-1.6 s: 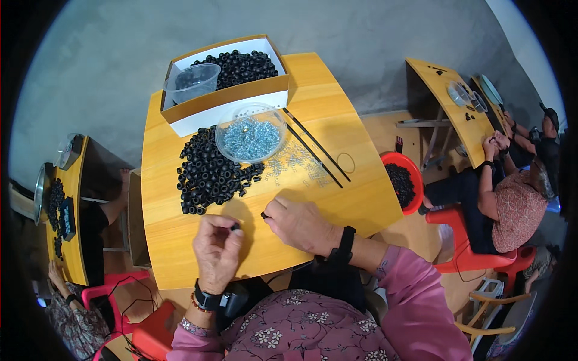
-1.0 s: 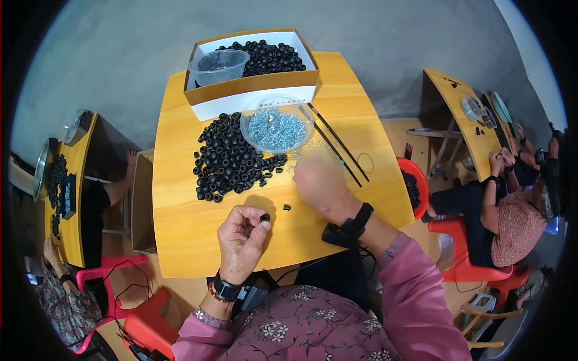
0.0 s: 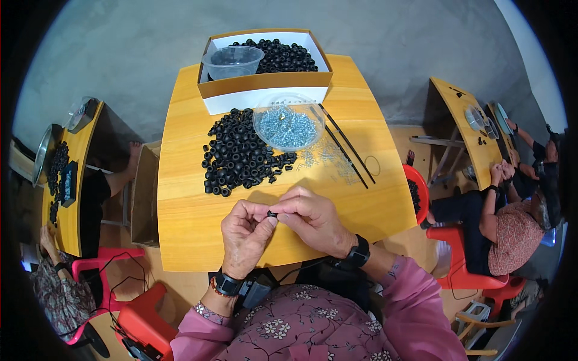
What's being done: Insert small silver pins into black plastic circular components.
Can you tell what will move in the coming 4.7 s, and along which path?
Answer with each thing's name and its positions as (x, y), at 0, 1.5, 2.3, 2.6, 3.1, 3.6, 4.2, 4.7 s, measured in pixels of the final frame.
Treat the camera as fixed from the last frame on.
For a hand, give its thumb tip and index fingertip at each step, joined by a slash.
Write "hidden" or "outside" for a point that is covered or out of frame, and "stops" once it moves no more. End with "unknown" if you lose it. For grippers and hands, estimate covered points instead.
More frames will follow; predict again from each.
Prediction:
small black plastic plug: hidden (284, 214) (279, 201) (275, 207) (275, 210) (272, 210) hidden hidden

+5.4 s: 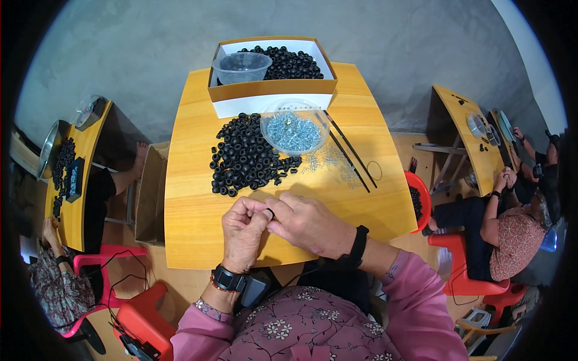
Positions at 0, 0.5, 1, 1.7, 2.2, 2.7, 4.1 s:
left hand: (267, 212)/(265, 209) (267, 211)/(260, 203) (270, 212)/(260, 204) (273, 211)/(276, 217) (271, 208)/(274, 215) (273, 214)/(277, 214) (136, 194)/(128, 191)
right hand: (272, 227)/(273, 210) (275, 223)/(278, 207) (277, 223)/(278, 209) (279, 224)/(281, 212) (274, 225)/(278, 213) (277, 224)/(285, 214) unknown

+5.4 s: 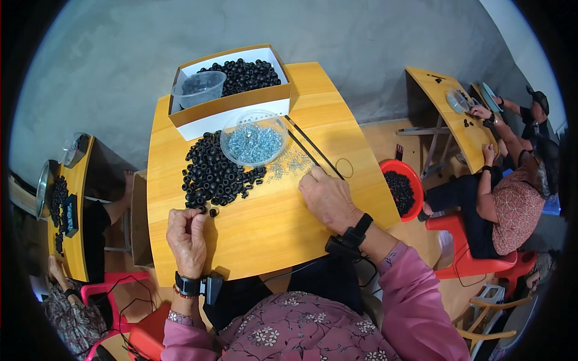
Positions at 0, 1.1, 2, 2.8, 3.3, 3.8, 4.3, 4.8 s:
black plastic round shell: (201, 209) (246, 226) (243, 225) (247, 225) stops
left hand: (200, 216)/(197, 215) (247, 229)/(246, 220) stops
right hand: (305, 190)/(308, 186) (263, 220)/(258, 216) (267, 216)/(255, 205) (310, 139)/(308, 140) (318, 147)/(316, 145) (319, 155)/(319, 152) (324, 172)/(324, 170) (330, 177)/(329, 171)

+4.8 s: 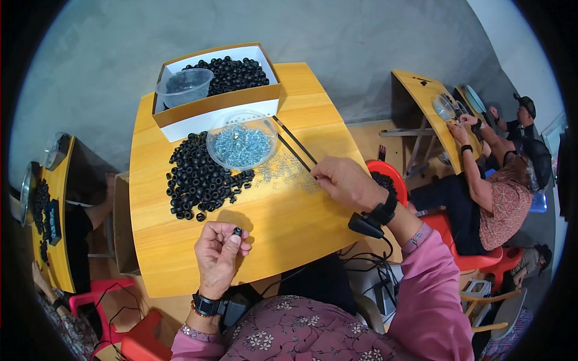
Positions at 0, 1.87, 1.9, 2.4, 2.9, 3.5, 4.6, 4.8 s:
right hand: (320, 180)/(318, 174) (323, 175)/(318, 168) (321, 177)/(315, 170) (337, 161)/(334, 155) (321, 181)/(322, 175) (322, 180)/(321, 171) (247, 200)/(241, 194) (241, 204)/(238, 200)

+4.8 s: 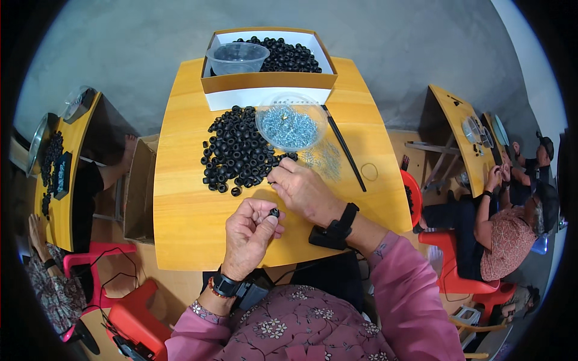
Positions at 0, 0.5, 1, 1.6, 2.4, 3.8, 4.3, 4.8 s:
small black plastic plug: hidden (286, 193) (283, 211) (281, 213) stops
right hand: (278, 185)/(276, 181) (295, 194)/(293, 192) (291, 211)/(283, 207) (289, 212)/(285, 209) stops

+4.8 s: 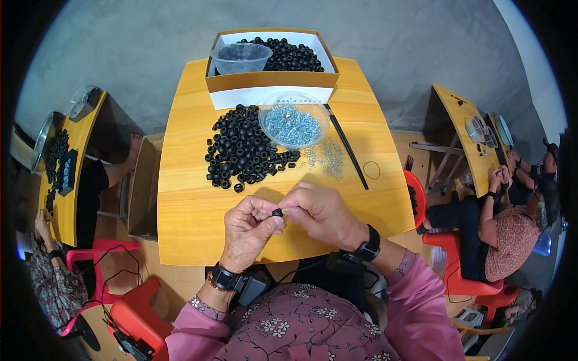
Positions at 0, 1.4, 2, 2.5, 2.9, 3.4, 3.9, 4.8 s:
black plastic round shell: (277, 213) (277, 214) (275, 215) (273, 212) (277, 211) (277, 212) (275, 213) (268, 202)
left hand: (280, 218)/(274, 209) (277, 214)/(277, 209) (271, 212)/(275, 211) (265, 209)/(269, 207) (271, 208)/(271, 205) (272, 212)/(271, 211) (270, 210)/(269, 212) (260, 201)/(267, 209)
right hand: (288, 211)/(285, 206) (287, 216)/(292, 210) (284, 218)/(279, 212) (276, 227)/(272, 199) (277, 225)/(279, 205) (279, 223)/(284, 209) (278, 222)/(287, 218) (275, 223)/(281, 201)

